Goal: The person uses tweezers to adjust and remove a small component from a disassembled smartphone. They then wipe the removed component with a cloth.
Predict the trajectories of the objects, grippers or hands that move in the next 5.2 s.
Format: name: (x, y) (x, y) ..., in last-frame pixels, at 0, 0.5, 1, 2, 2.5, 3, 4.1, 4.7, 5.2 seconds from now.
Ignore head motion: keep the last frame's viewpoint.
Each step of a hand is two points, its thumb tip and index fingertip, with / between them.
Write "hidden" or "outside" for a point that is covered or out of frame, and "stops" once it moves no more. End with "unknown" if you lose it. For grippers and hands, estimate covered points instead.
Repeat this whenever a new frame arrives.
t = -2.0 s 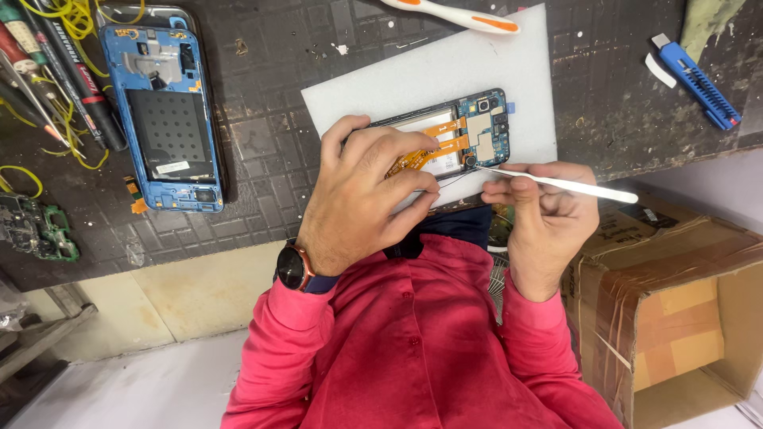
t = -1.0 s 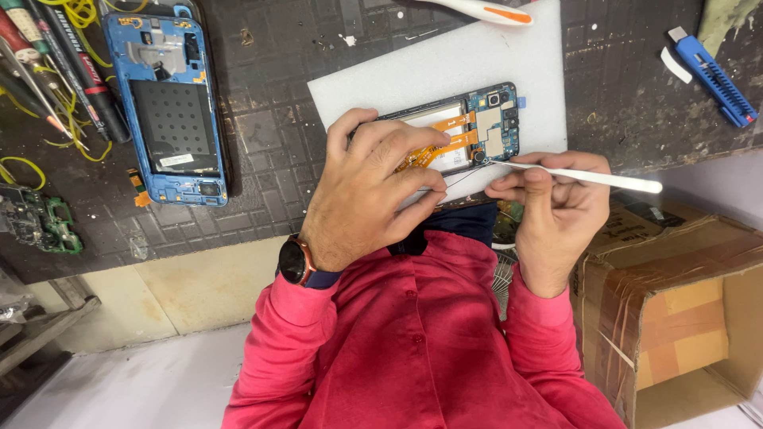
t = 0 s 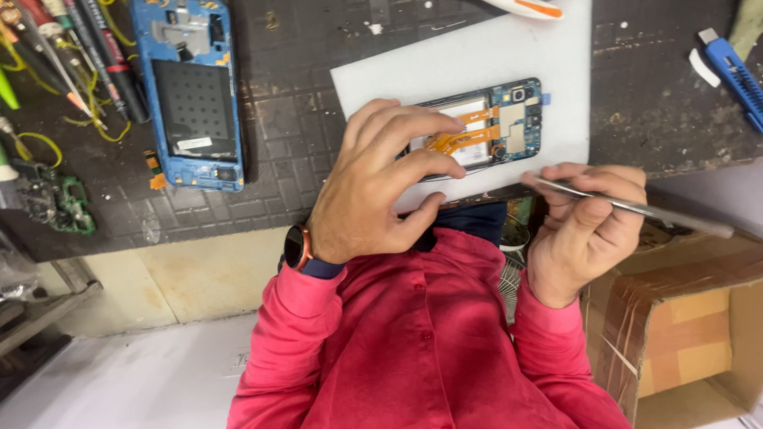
metal tweezers: (628, 206) (508, 228) (473, 237) (454, 239) (428, 244) (431, 248) (448, 247) (455, 242) (422, 249)
opened smartphone with orange flex cables: (464, 129) (460, 134) (460, 137) (450, 137) (456, 135) (460, 133) (465, 132) stops
left hand: (437, 198)/(451, 173) (390, 192)/(433, 157) (374, 179)/(416, 155) (373, 178)/(415, 155) (379, 173)/(421, 159) (383, 169)/(422, 166) (392, 167)/(426, 166) stops
right hand: (596, 206)/(581, 188) (475, 214)/(507, 211) (439, 210)/(471, 217) (425, 206)/(449, 215) (408, 219)/(422, 235) (415, 217)/(424, 233) (423, 223)/(448, 229) (428, 219)/(459, 226) (409, 217)/(416, 237)

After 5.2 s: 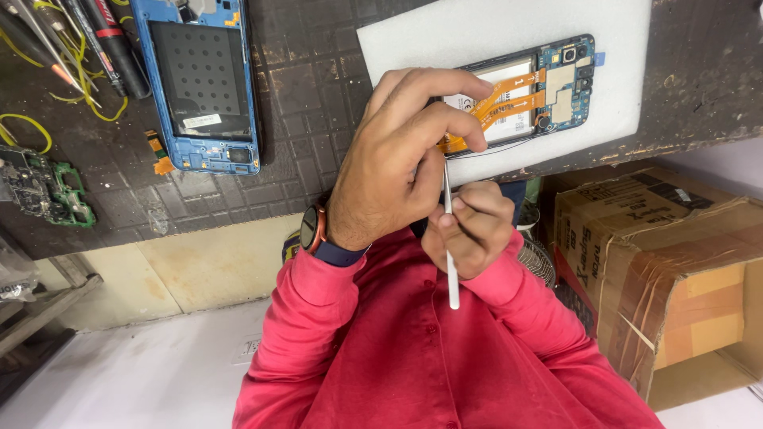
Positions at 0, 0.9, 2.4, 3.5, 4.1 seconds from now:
metal tweezers: (449, 231) (462, 224) (482, 225) (492, 224) (490, 215)
left hand: (422, 143)/(464, 144) (427, 143)/(466, 143) (432, 145)/(467, 145) (433, 145)/(468, 145) (441, 144)/(476, 120)
right hand: (433, 196)/(444, 218) (442, 191)/(455, 211) (451, 201)/(482, 208) (466, 194)/(496, 203) (468, 190)/(484, 201)

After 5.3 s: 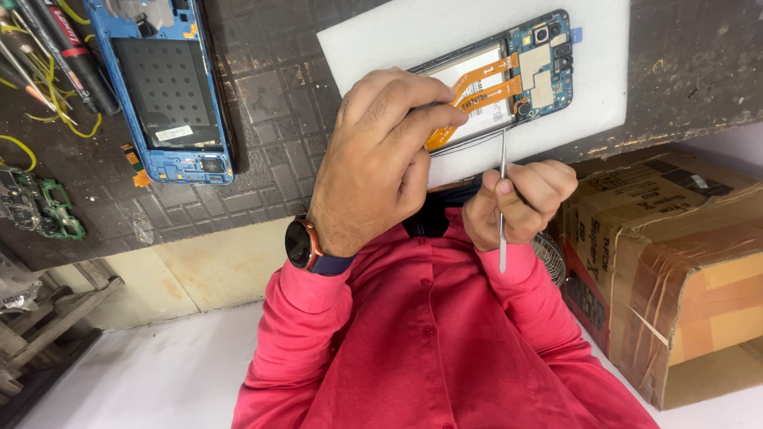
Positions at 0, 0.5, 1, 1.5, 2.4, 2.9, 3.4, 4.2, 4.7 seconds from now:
metal tweezers: (503, 200) (504, 196) (512, 197) (506, 200) (474, 211) (481, 203) (538, 182) (633, 148) (625, 145)
left hand: (416, 145)/(451, 113) (442, 152)/(451, 115) (445, 140)/(447, 118) (446, 142)/(449, 122) (443, 142)/(451, 119) (447, 147)/(453, 119) (444, 147)/(450, 122) stops
right hand: (489, 171)/(500, 184) (487, 169)/(501, 183) (490, 173)/(522, 182) (473, 162)/(483, 141) (485, 149)/(468, 130) (487, 145)/(475, 136) (522, 142)/(540, 120) (573, 128)/(582, 129) (568, 124)/(572, 130)

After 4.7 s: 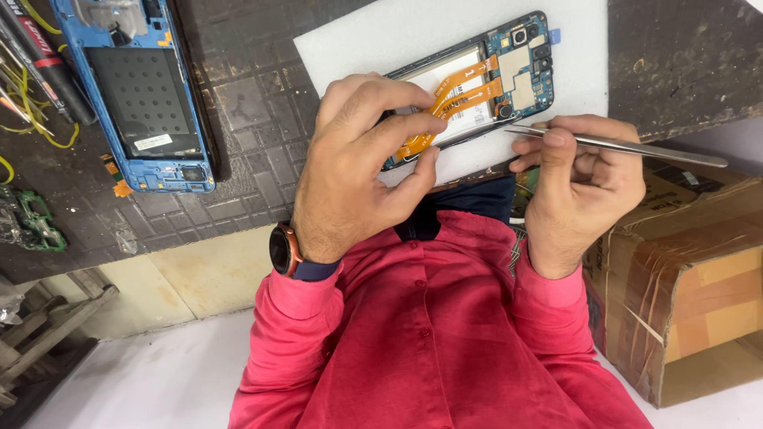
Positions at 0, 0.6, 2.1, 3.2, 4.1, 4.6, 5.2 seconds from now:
metal tweezers: (615, 144) (609, 147) (604, 160) (563, 185) (500, 211) (501, 210) (490, 210)
left hand: (428, 148)/(433, 123) (475, 128)/(452, 111) (456, 130)/(452, 102) (431, 150)/(447, 104) stops
right hand: (557, 124)/(562, 130) (552, 124)/(558, 132) (546, 135)/(563, 134) (504, 154)/(526, 151) (464, 183)/(492, 184) (470, 184)/(491, 182) (464, 174)/(484, 184)

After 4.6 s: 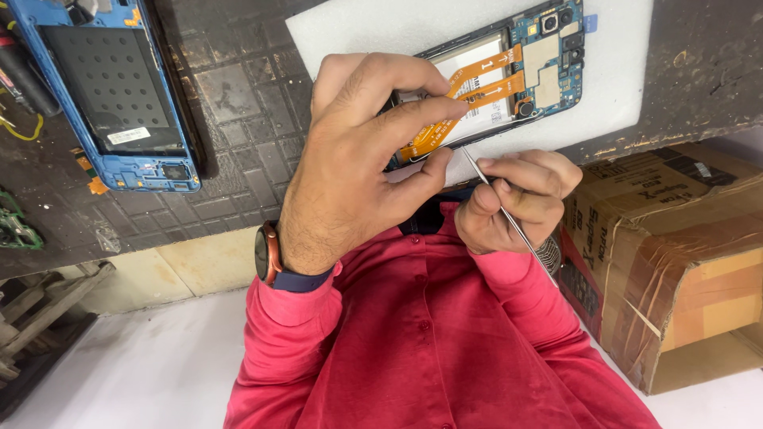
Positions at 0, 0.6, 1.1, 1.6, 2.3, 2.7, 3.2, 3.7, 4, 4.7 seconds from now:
metal tweezers: (510, 218) (498, 216) (492, 225) (490, 223) (494, 225) (498, 225) (635, 210) (652, 170) (616, 174) (665, 183)
opened smartphone with orange flex cables: (483, 82) (482, 83) (480, 96) (480, 96) (476, 95) (473, 93) (481, 98) (475, 104) stops
left hand: (439, 154)/(460, 107) (437, 153)/(458, 109) (427, 162)/(454, 129) (426, 164)/(453, 135) (388, 155)/(404, 138) (399, 168)/(406, 138) (408, 170)/(406, 137) (458, 158)/(447, 131) (455, 141)/(447, 122) (451, 144)/(444, 130)
right hand: (478, 188)/(501, 186) (472, 176)/(493, 188) (459, 190)/(479, 195) (459, 181)/(475, 194) (461, 183)/(480, 195) (466, 189)/(486, 194) (610, 194)/(632, 166) (581, 158)/(602, 126) (541, 159)/(567, 138) (622, 167)/(635, 139)

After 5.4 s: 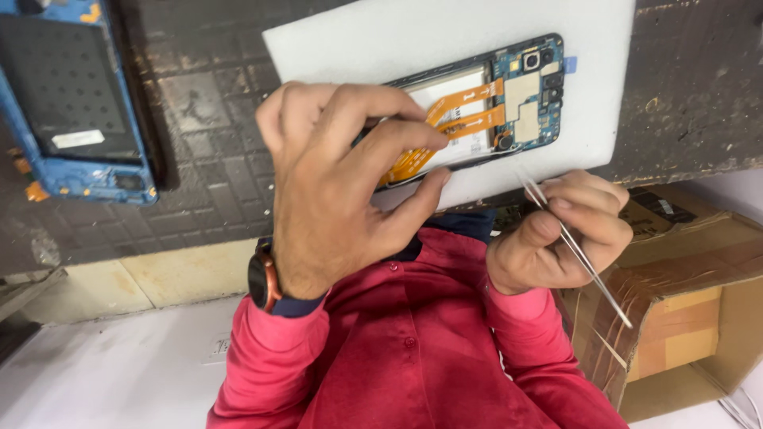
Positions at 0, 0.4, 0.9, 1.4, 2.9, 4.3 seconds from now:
metal tweezers: (575, 248) (613, 233) (587, 222) (588, 219) (556, 234) (539, 237)
opened smartphone with orange flex cables: (459, 117) (447, 109) (442, 108) (446, 106) (449, 106) (460, 103)
left hand: (440, 171)/(430, 143) (430, 167)/(422, 137) (432, 166)/(423, 139) (465, 155)/(432, 121) (472, 149)/(434, 117) (439, 165)/(441, 116)
right hand: (540, 216)/(566, 203) (554, 195)/(581, 188) (533, 181)/(560, 186) (534, 178)/(558, 184) (509, 188)/(540, 189) (496, 196)/(524, 195)

